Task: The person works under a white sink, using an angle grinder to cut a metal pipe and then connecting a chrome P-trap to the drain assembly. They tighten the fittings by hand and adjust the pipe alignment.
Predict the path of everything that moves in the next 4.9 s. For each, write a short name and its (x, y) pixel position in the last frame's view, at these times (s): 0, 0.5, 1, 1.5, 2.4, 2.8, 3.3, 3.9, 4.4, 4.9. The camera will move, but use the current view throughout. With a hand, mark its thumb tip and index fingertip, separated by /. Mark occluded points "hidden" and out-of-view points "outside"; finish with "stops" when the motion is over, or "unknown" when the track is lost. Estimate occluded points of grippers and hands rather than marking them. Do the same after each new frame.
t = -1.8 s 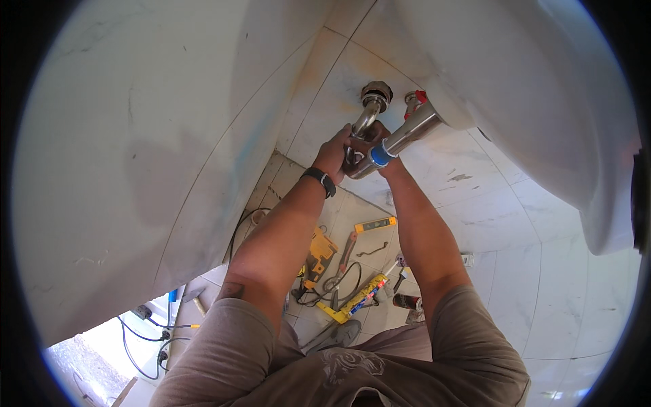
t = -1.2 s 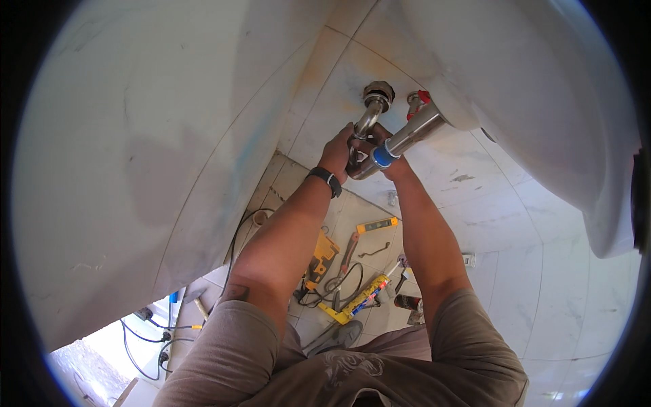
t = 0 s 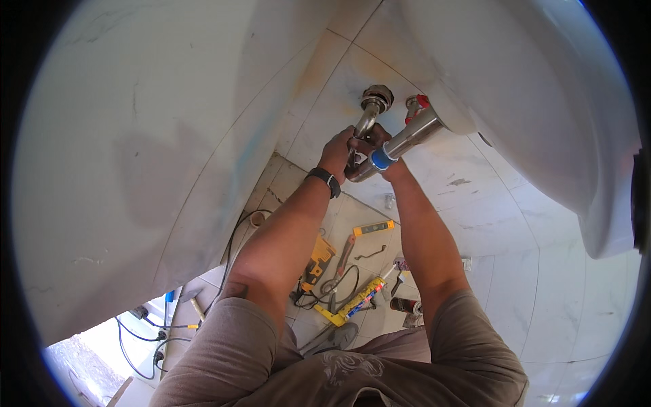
left hand: (348, 129)/(357, 132) (350, 124)/(359, 132) (347, 124)/(357, 131) (351, 124)/(357, 133) (343, 126)/(355, 135) (344, 133)/(357, 140) (355, 123)/(347, 118) (373, 123)/(363, 111) (377, 119)/(362, 109) (370, 126)/(354, 121)
right hand: (352, 143)/(357, 132) (353, 145)/(362, 134) (351, 143)/(359, 134) (353, 146)/(358, 135) (353, 147)/(356, 135) (352, 141)/(355, 132) (353, 145)/(358, 132) (352, 148)/(359, 126) (355, 139)/(356, 118) (341, 133)/(342, 113)

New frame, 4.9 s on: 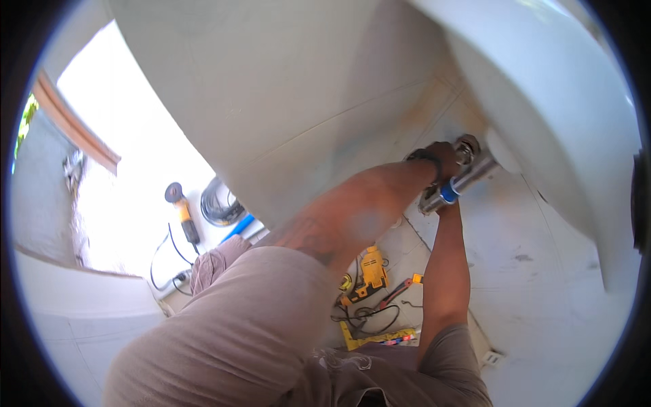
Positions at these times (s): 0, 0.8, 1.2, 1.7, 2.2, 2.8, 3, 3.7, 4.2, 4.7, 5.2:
left hand: (456, 174)/(445, 167) (450, 143)/(433, 136) (460, 152)/(443, 144) (462, 152)/(442, 140) (464, 147)/(450, 147) stops
right hand: (431, 172)/(438, 157) (415, 173)/(417, 163) (414, 167)/(415, 157) (418, 172)/(416, 156) (421, 176)/(418, 156) (423, 173)/(422, 156) (419, 172)/(424, 152) (419, 172)/(419, 165) (423, 176)/(426, 149) (417, 164)/(425, 157) (420, 172)/(421, 154)

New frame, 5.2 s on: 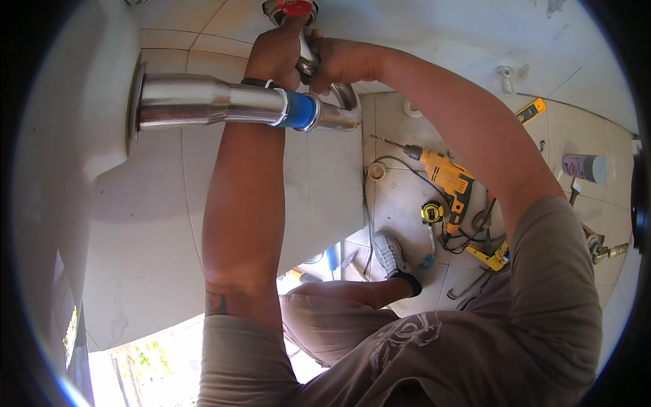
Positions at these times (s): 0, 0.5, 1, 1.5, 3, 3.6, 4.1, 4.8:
left hand: (304, 9)/(310, 25) (301, 9)/(308, 29) (303, 10)/(306, 28) (302, 9)/(306, 25) (311, 292)/(326, 255) (364, 314)/(375, 274) outside/(368, 405) outside
right hand: (315, 92)/(307, 68) (309, 90)/(309, 58) (316, 91)/(315, 67) (308, 91)/(313, 70) (472, 232)/(469, 212) (417, 268)/(421, 246) outside (189, 335)/(193, 315)

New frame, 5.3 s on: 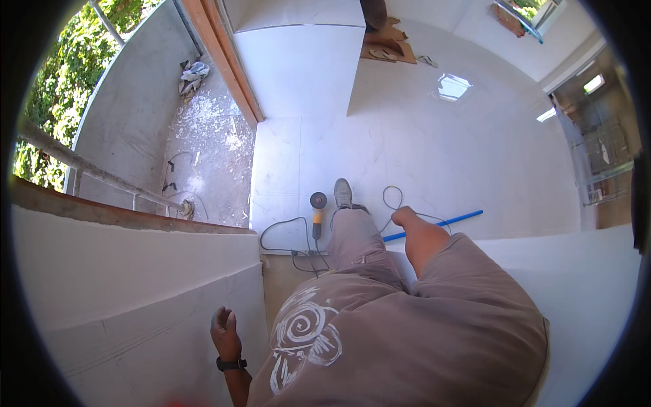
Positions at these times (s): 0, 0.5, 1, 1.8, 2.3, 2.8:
left hand: (232, 314)/(224, 307) (258, 162)/(246, 163) (242, 206)/(235, 222) (178, 91)/(163, 107) (145, 113)/(139, 124) (150, 165)/(157, 177)
right hand: (395, 217)/(398, 220) (406, 206)/(407, 211) (360, 113)/(363, 116) (176, 109)/(177, 123) (140, 112)/(144, 132) (129, 129)/(136, 132)

